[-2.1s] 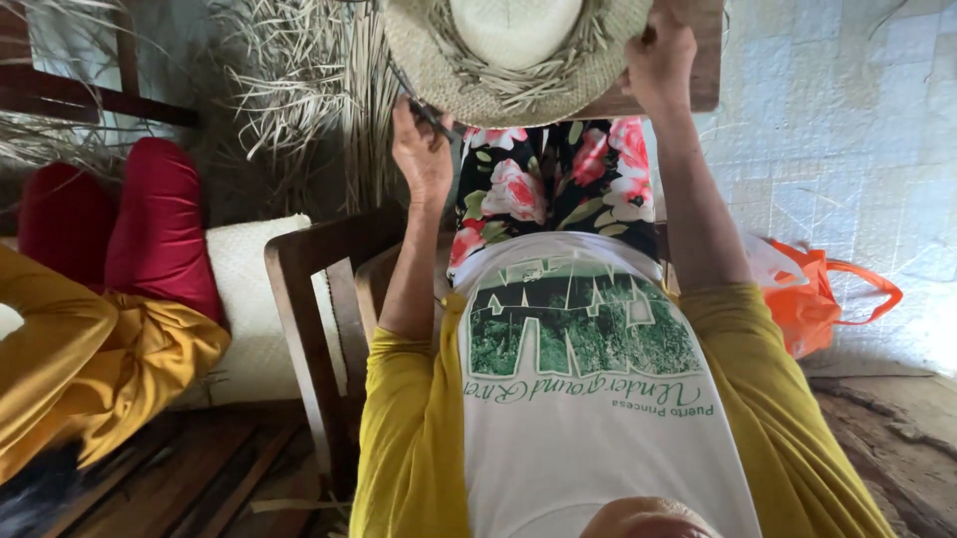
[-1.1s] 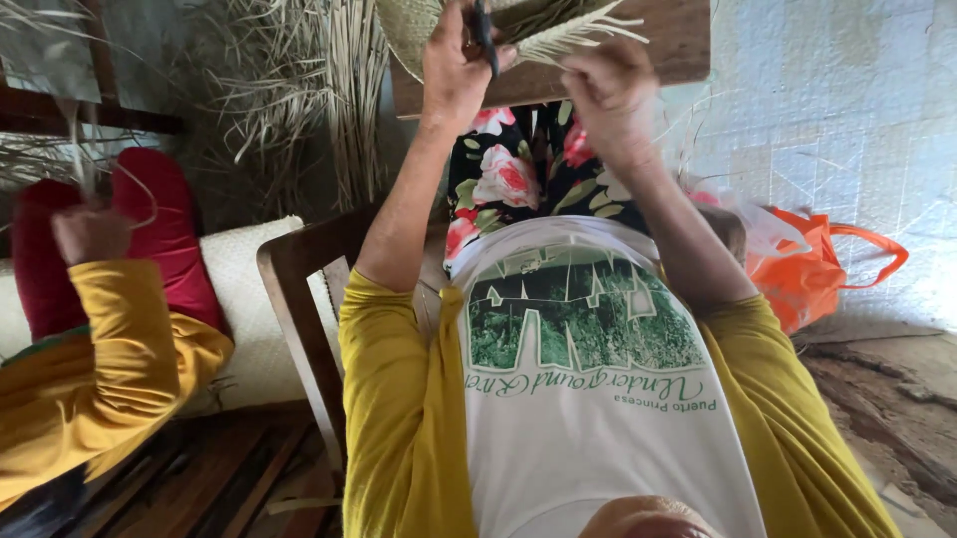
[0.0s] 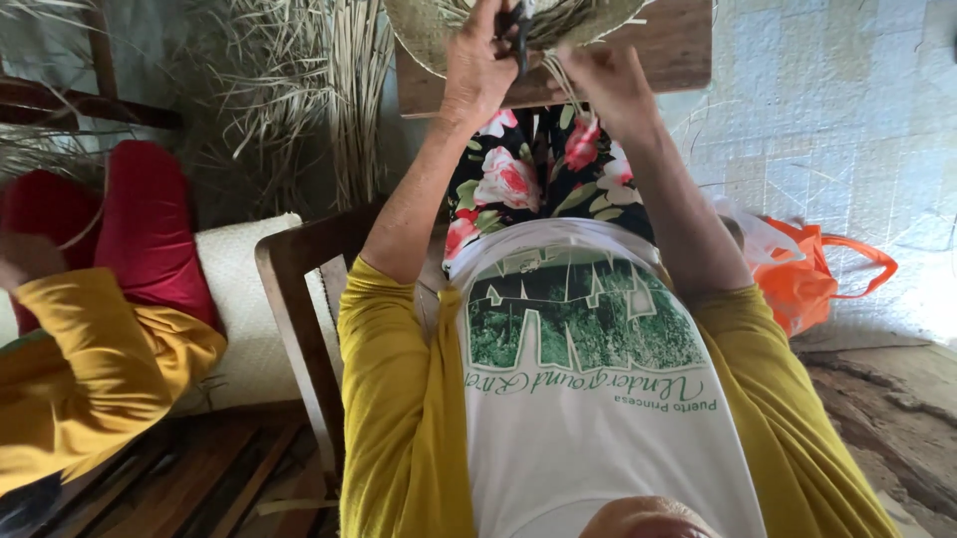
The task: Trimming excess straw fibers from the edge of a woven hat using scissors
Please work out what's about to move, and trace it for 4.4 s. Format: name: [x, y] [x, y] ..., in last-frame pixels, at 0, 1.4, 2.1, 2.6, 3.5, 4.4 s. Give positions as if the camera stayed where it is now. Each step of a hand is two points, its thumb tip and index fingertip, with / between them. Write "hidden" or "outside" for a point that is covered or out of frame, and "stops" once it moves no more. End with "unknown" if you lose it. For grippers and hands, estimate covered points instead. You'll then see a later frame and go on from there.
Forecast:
woven straw hat: [520, 15] [500, 19] [499, 19] [497, 19] [501, 23] [482, 39]
black-handled scissors: [517, 27] [475, 103] [481, 82] [485, 80] [494, 81] [461, 125]
left hand: [536, 53]/[519, 2] [451, 144]/[440, 146] [464, 117]/[454, 118] [467, 110]/[458, 115] [480, 110]/[472, 118] [449, 151]/[444, 156]
right hand: [564, 52]/[559, 82] [561, 52]/[563, 86] [555, 48]/[576, 86] [551, 57]/[563, 86] [554, 62]/[568, 91] [555, 77]/[537, 68]

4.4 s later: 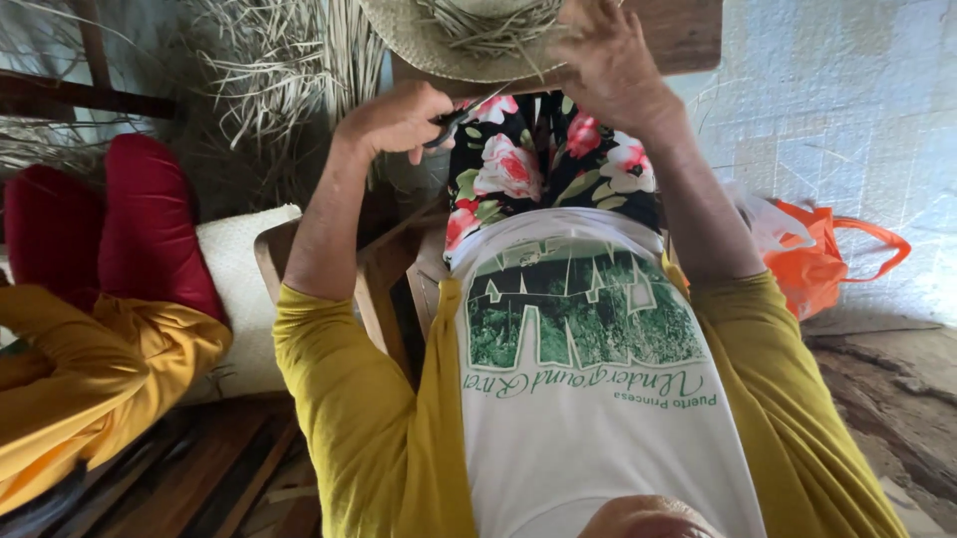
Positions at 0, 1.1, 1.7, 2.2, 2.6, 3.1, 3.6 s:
woven straw hat: [481, 24] outside outside [510, 3] [514, 5] [497, 7] [498, 3]
black-handled scissors: [461, 115] [504, 3] [487, 6] [522, 16] [509, 11] [488, 91] [486, 84]
left hand: [449, 143]/[443, 148] [517, 39]/outside [516, 33]/outside [520, 52]/[509, 12] [526, 52]/outside [470, 124]/[451, 136] [461, 113]/[462, 114]

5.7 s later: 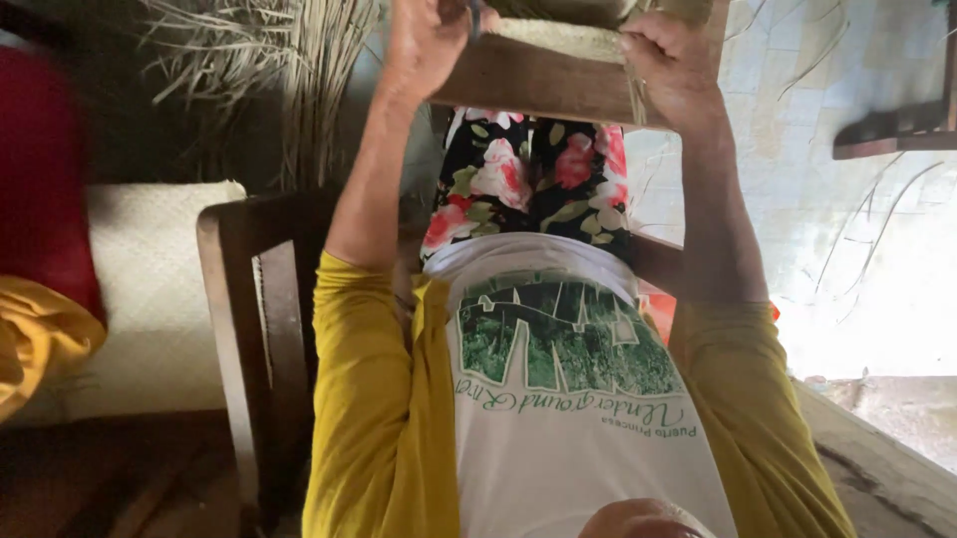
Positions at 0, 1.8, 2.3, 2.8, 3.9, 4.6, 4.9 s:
woven straw hat: [556, 18] [602, 30] [608, 25] [595, 48] [583, 13] [591, 33] [594, 35]
black-handled scissors: [476, 15] [544, 22] [549, 19] [539, 37] [489, 6] [526, 22] [526, 28]
left hand: outside [552, 57]/outside [555, 59]/outside [554, 61]/[547, 2] [509, 47]/outside [542, 56]/[533, 10] [543, 56]/[535, 12]

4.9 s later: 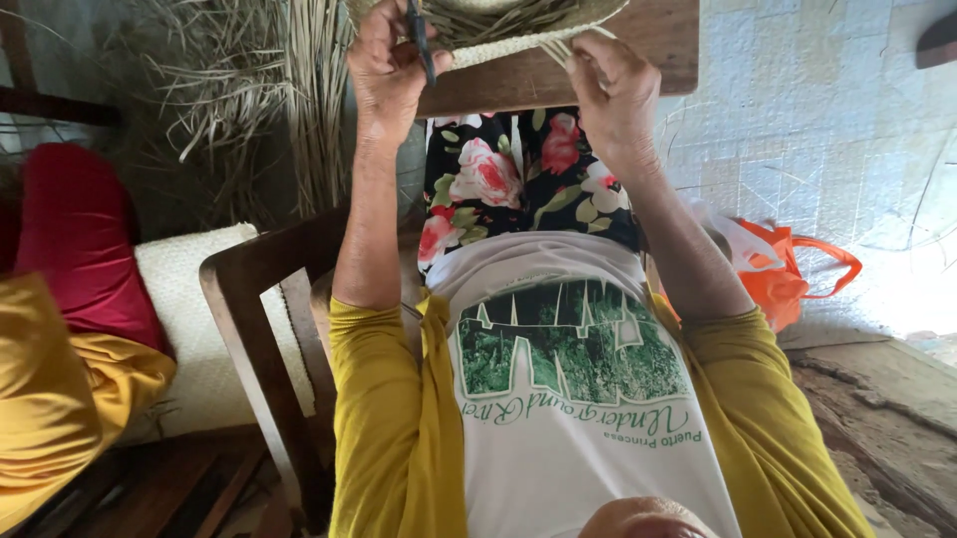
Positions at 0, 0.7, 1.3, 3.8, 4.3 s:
woven straw hat: [490, 18] [497, 29] [504, 32] hidden outside
black-handled scissors: [419, 33] [465, 44] [452, 40] [470, 96] [486, 93]
left hand: [448, 54]/[419, 15] [478, 80]/[460, 30] [478, 66]/[451, 25] [446, 129]/[446, 138] [452, 117]/[459, 133]
right hand: [570, 52]/[568, 64] [567, 61]/[554, 77] [567, 69]/[564, 79] unknown

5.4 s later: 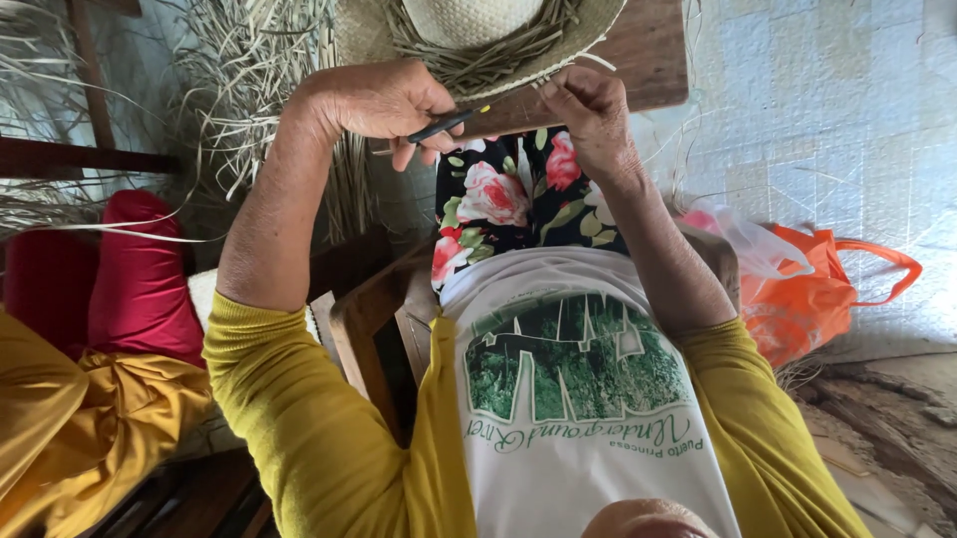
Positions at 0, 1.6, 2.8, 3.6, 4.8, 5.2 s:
woven straw hat: [478, 33] [481, 71] [466, 55] [463, 50] [453, 54] [456, 54]
black-handled scissors: [473, 112] [529, 140] [480, 65] [452, 59] [457, 119] [461, 118]
left hand: [453, 146]/[435, 159] [508, 131]/[508, 109] [490, 97]/[470, 64] [474, 101]/[436, 60] [438, 159]/[444, 153] [443, 157]/[445, 155]

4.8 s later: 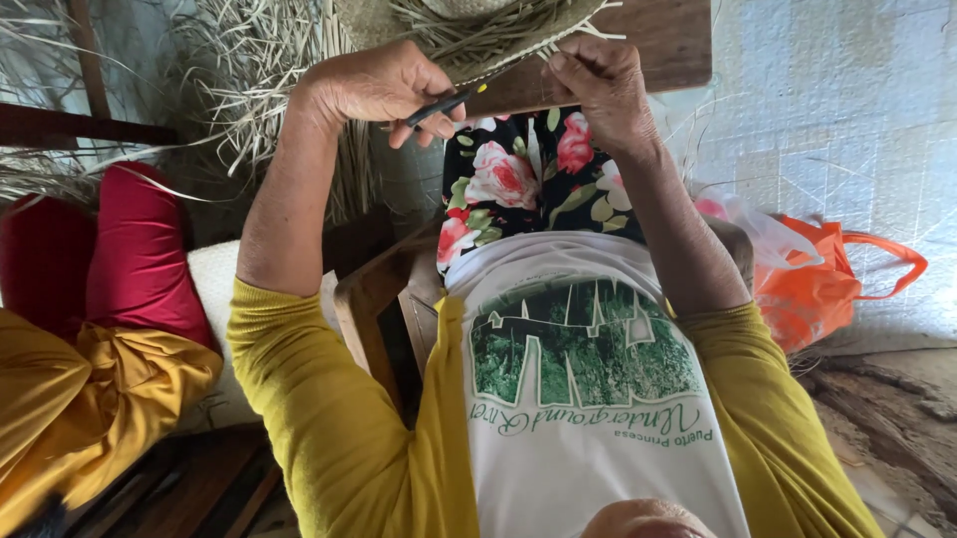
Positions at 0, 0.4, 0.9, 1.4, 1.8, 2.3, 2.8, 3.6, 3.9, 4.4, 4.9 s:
woven straw hat: [471, 21] [474, 21] [475, 21] [476, 23] [476, 29] [480, 39] [485, 41] [485, 32] [480, 33] stops
black-handled scissors: [473, 91] [478, 90] [483, 83] [487, 91] [489, 97] [480, 136] [529, 114] [474, 41] [495, 46] [496, 53] [466, 122]
left hand: [452, 133]/[458, 128] [458, 131]/[459, 129] [462, 118]/[456, 126] [465, 126]/[466, 133] [463, 120]/[464, 140] [449, 165]/[457, 163] [526, 127]/[511, 80] [510, 75]/[475, 45] [514, 81]/[488, 41] [510, 94]/[493, 59] [448, 170]/[434, 170]
right hand: [549, 52]/[550, 83] [549, 55]/[553, 84] [553, 53]/[553, 76] [556, 61]/[558, 86] [555, 70]/[567, 99] [569, 40]/[621, 70] outside/[683, 36] [551, 72]/[560, 70] [544, 63]/[549, 82] [549, 79]/[542, 88] [551, 67]/[545, 81]

